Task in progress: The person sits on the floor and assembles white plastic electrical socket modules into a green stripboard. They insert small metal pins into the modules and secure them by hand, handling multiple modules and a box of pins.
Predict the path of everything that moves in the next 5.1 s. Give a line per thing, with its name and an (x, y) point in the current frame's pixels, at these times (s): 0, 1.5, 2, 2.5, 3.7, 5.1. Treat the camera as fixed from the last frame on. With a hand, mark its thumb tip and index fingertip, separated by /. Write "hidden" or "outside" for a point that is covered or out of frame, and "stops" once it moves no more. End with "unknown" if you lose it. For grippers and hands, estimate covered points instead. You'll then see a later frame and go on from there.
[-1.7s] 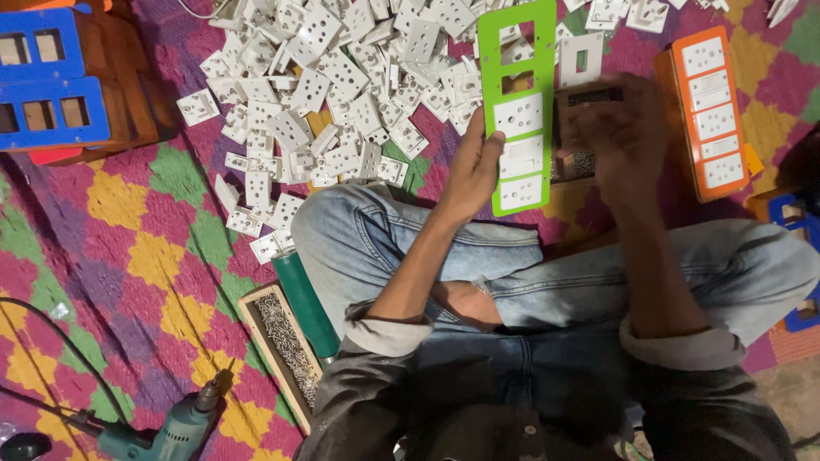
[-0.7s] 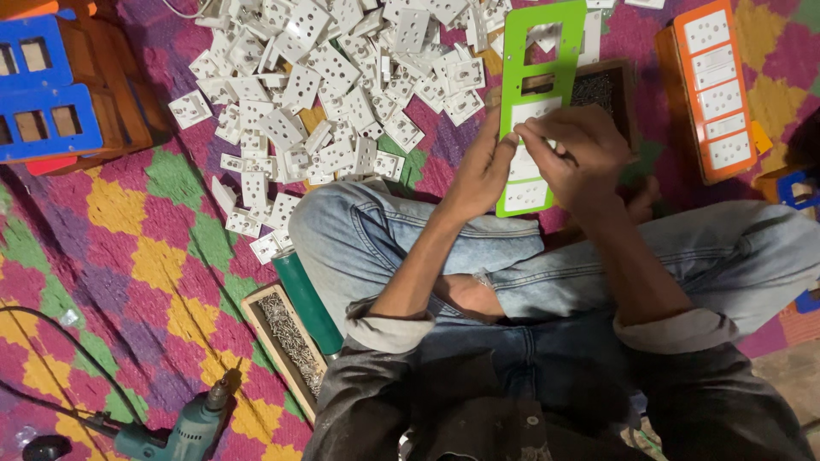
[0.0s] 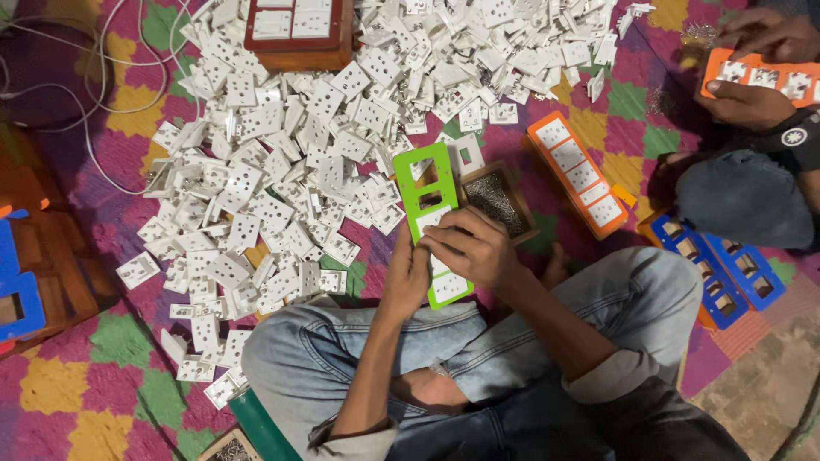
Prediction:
green plastic switchboard plate: (434, 225) (402, 246) (400, 251) (386, 255) (387, 262) (325, 262)
left hand: (422, 244)/(423, 214) (398, 242)/(420, 218) (409, 247)/(426, 225) (368, 250)/(418, 226) (367, 257)/(419, 238) (306, 244)/(338, 249)
right hand: (428, 242)/(430, 231) (430, 244)/(422, 242) (428, 255)/(422, 249) (416, 269)/(418, 250) (414, 283)/(421, 268) (441, 203)/(447, 190)

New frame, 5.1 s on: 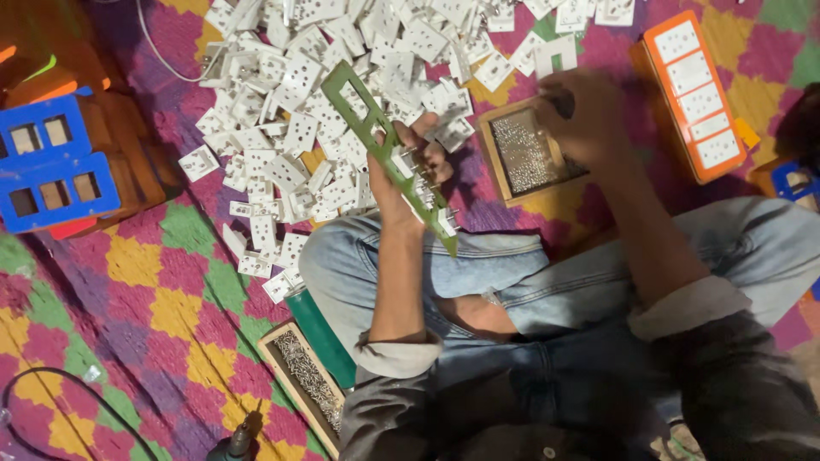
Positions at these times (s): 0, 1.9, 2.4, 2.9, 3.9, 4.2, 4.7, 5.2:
green plastic switchboard plate: (392, 156) (433, 140) (430, 137) (449, 116) (484, 156) (497, 181) (486, 186) (487, 182)
narrow white switch module: hidden hidden hidden hidden (561, 77) (491, 166) (481, 162) (483, 159)
left hand: (374, 134)/(408, 144) (425, 134)/(420, 127) (423, 131)/(418, 125) (439, 116)/(429, 84) (479, 152)/(474, 118) (489, 180)/(481, 139) (469, 174)/(474, 150) (461, 173)/(473, 153)
right hand: (533, 103)/(544, 87) outside unknown

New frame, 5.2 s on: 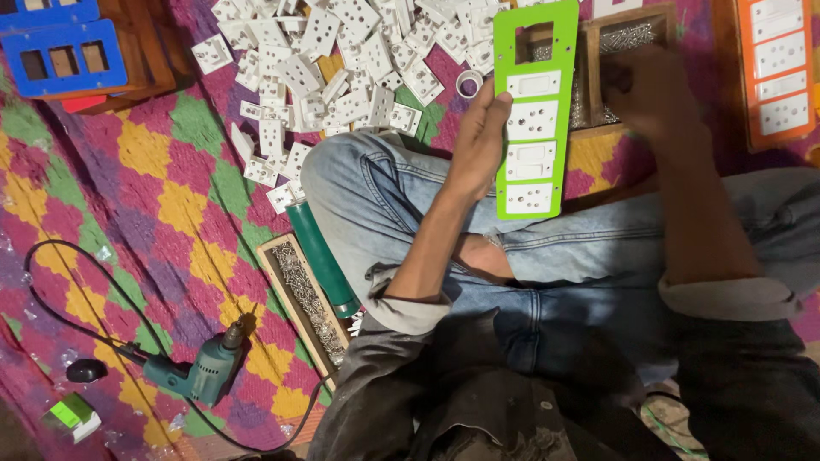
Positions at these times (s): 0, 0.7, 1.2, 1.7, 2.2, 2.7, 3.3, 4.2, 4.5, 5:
green plastic switchboard plate: (533, 113) (535, 115) (528, 121) (510, 122) (499, 135) (482, 145) (478, 153) (475, 146) stops
narrow white switch module: (534, 85) (530, 88) (520, 91) (510, 92) (494, 97) (489, 110) (487, 120) (480, 122) stops
left hand: (506, 98)/(523, 77) (509, 101)/(522, 81) (503, 101)/(518, 85) (488, 96)/(500, 78) (475, 94)/(488, 75) (478, 98)/(508, 69) (481, 105)/(519, 81) (480, 108)/(515, 83) (474, 107)/(515, 86) (475, 107)/(516, 91)
right hand: (610, 88)/(607, 75) (545, 87)/(551, 83) (521, 104)/(517, 85) (557, 102)/(552, 90) (544, 107)/(551, 96) (522, 103)/(531, 89) (524, 108)/(532, 96) (513, 122)/(508, 103) (516, 120)/(514, 100) (516, 120)/(516, 103)

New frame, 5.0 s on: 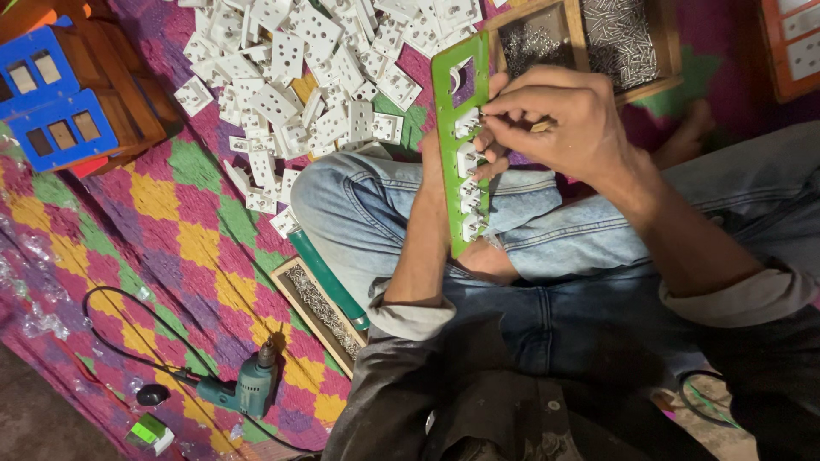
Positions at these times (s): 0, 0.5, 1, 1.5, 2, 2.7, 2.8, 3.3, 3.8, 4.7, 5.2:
left hand: (458, 107)/(500, 81) (463, 110)/(501, 84) (464, 111)/(501, 85) (459, 104)/(502, 78) (464, 103)/(507, 78) (463, 109)/(502, 81) (463, 109)/(503, 82) (447, 103)/(493, 78) (448, 108)/(494, 82) (441, 107)/(491, 85) (462, 99)/(497, 71)

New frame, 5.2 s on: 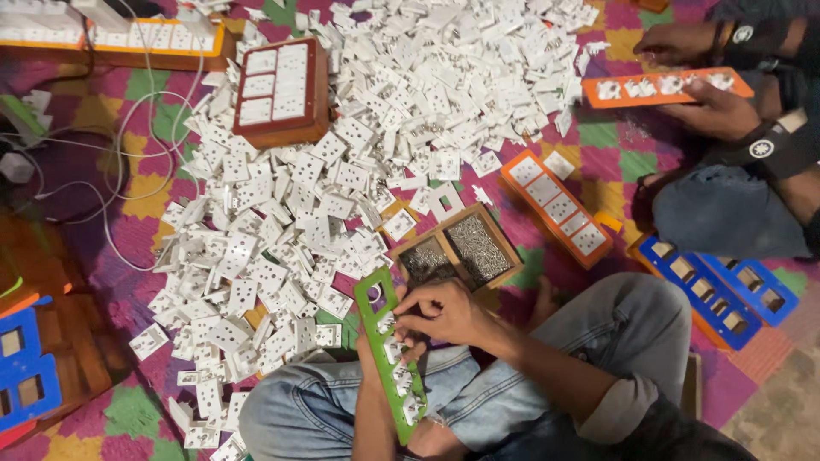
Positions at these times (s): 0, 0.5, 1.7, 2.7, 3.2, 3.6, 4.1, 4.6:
green plastic switchboard plate: (392, 353) (402, 334) (421, 315) (418, 321) (413, 322) (408, 324) (412, 319) (423, 324)
narrow white switch module: (386, 323) (388, 309) (418, 294) (411, 298) (402, 299) (396, 301) (403, 299) (414, 309)
white socket module: hidden hidden (399, 280) (398, 274) (388, 277) (382, 279) (390, 277) (410, 281)
left hand: (379, 316)/(400, 294) (368, 298)/(386, 294) (410, 296)/(394, 267) (389, 290)/(392, 273) (374, 291)/(383, 275) (366, 292)/(374, 276) (376, 297)/(376, 275) (397, 298)/(398, 278)
right hand: (402, 324)/(400, 311) (396, 242)/(399, 234) (437, 269)/(430, 251) (461, 248)/(459, 242) (482, 258)/(476, 254) (483, 255)/(474, 244) (462, 245)/(465, 242) (409, 289)/(408, 284)

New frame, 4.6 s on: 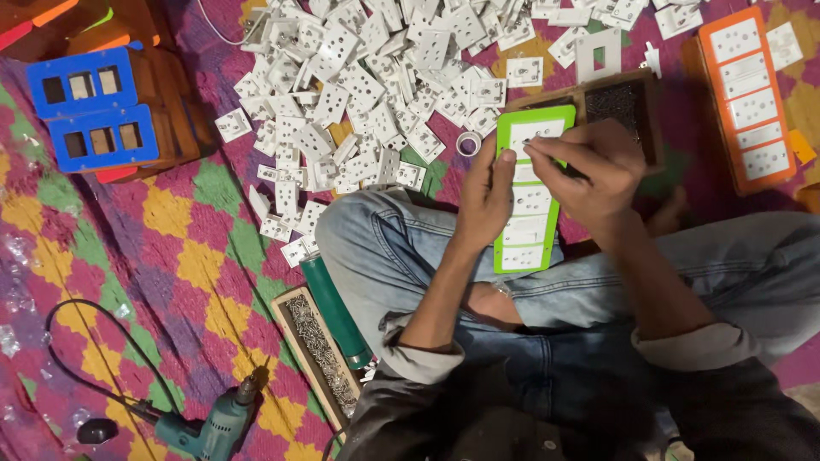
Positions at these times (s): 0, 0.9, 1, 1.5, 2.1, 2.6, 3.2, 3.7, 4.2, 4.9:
green plastic switchboard plate: (532, 192) (535, 195) (533, 196) (521, 199) (490, 208) (475, 229) stops
narrow white switch module: (527, 172) hidden hidden hidden (480, 178) (472, 202) (472, 206) stops
white socket module: (536, 136) (541, 139) (540, 138) (522, 138) (471, 147) (468, 170) (472, 181) stops
left hand: (511, 153)/(519, 128) (513, 160)/(522, 137) (511, 160)/(522, 137) (497, 161)/(507, 137) (454, 153)/(468, 132) (451, 154)/(483, 130) (471, 157)/(500, 140) (475, 156)/(508, 141) (477, 158)/(510, 142) (480, 164)/(507, 141)
right hand: (536, 146)/(542, 138) (527, 159)/(530, 152) (527, 160)/(530, 150) (516, 166)/(512, 141) (550, 164)/(543, 156) (535, 151)/(533, 142) (514, 180)/(505, 175) (511, 178)/(501, 172) stops

